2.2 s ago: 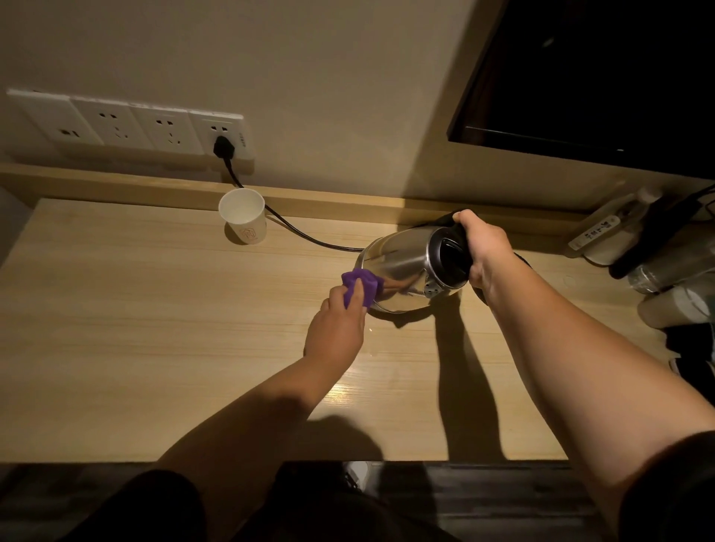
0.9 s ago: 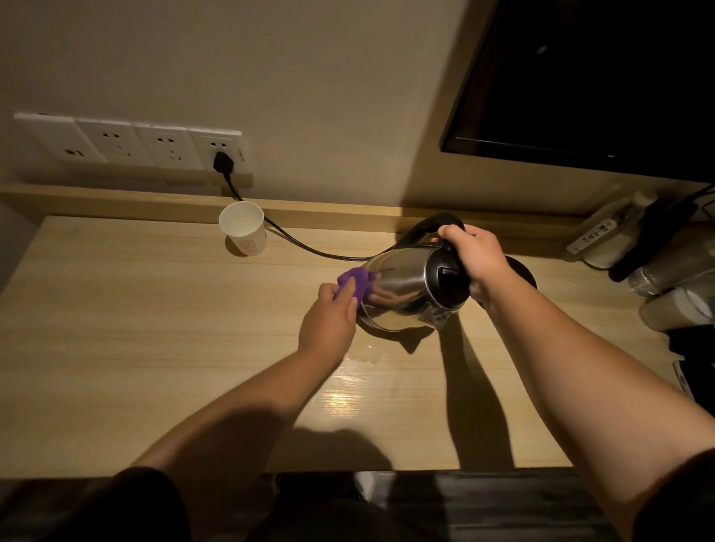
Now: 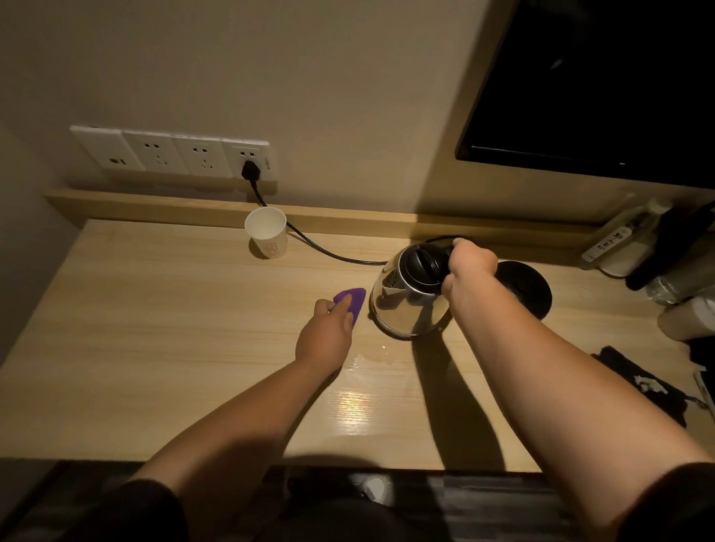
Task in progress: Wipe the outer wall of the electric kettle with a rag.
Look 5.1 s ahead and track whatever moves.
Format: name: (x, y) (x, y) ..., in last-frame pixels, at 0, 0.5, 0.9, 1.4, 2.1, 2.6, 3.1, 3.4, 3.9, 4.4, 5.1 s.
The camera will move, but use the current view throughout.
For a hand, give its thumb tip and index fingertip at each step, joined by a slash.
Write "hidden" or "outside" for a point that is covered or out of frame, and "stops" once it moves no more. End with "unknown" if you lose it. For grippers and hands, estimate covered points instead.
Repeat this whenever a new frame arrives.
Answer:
stainless steel electric kettle: (413, 291) (409, 289) (400, 280) (403, 281) (407, 285) (416, 281) (409, 275) (414, 274) (415, 272) (417, 269) (416, 263)
purple rag: (350, 303) (346, 292) (345, 280) (371, 249) (363, 271) (406, 246) (358, 269) (369, 255) (401, 253) (372, 263) (383, 287)
left hand: (346, 311)/(342, 291) (341, 296)/(337, 277) (340, 284)/(336, 267) (364, 255)/(362, 235) (353, 272)/(355, 268) (402, 264)/(399, 237) (358, 284)/(348, 260) (370, 269)/(361, 246) (393, 285)/(395, 247) (370, 283)/(366, 252) (361, 328)/(382, 284)
right hand: (449, 242)/(462, 247) (440, 257)/(447, 235) (433, 254)/(442, 267) (457, 266)/(445, 279) (465, 270)/(453, 286) (461, 260)/(446, 276) (468, 262)/(450, 275) (475, 266)/(453, 277) (467, 260)/(447, 277) (475, 254)/(452, 272) (474, 251)/(454, 267)

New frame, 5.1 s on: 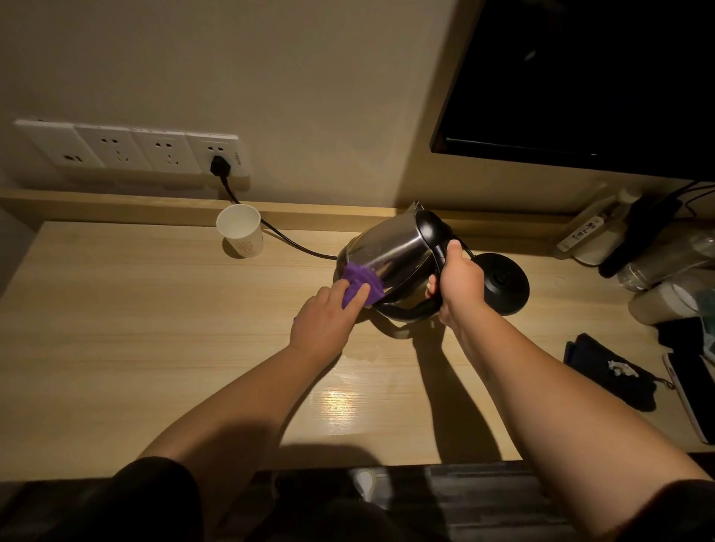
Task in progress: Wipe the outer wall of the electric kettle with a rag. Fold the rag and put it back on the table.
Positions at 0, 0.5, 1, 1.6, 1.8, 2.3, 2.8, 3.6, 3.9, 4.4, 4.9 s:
stainless steel electric kettle: (394, 258) (394, 256) (398, 264) (389, 275) (388, 276) (404, 268) (402, 266) (422, 286) (434, 291) (439, 296) (439, 296)
purple rag: (362, 284) (411, 271) (361, 300) (351, 248) (348, 253) (352, 262) (374, 310) (348, 333) (338, 339) (321, 362) (230, 417)
left hand: (341, 327)/(361, 281) (390, 309)/(413, 268) (343, 332)/(363, 296) (340, 246)/(349, 234) (338, 253)/(346, 243) (350, 272)/(343, 263) (369, 340)/(376, 301) (346, 336)/(352, 319) (335, 342)/(343, 328) (329, 342)/(343, 333) (214, 419)/(225, 409)
right hand: (453, 245)/(433, 261) (454, 242)/(431, 261) (458, 248)/(438, 264) (448, 254)/(432, 280) (445, 253)/(430, 279) (461, 257)/(441, 273) (461, 254)/(444, 273) (462, 255)/(455, 268) (474, 265)/(466, 258) (391, 309)/(386, 259) (239, 395)/(245, 384)

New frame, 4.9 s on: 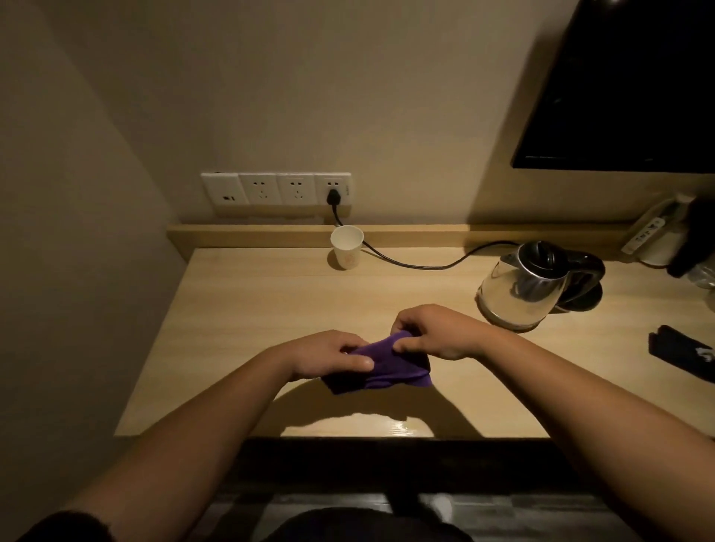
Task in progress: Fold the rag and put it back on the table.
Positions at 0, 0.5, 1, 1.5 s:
purple rag: (381, 365) (361, 364) (366, 383) (363, 384)
left hand: (376, 360)/(375, 361) (335, 362)/(340, 357) (330, 415)/(342, 393) (337, 424)/(341, 386)
right hand: (392, 344)/(392, 339) (384, 365)/(383, 359) (395, 409)/(399, 400) (387, 433)/(390, 388)

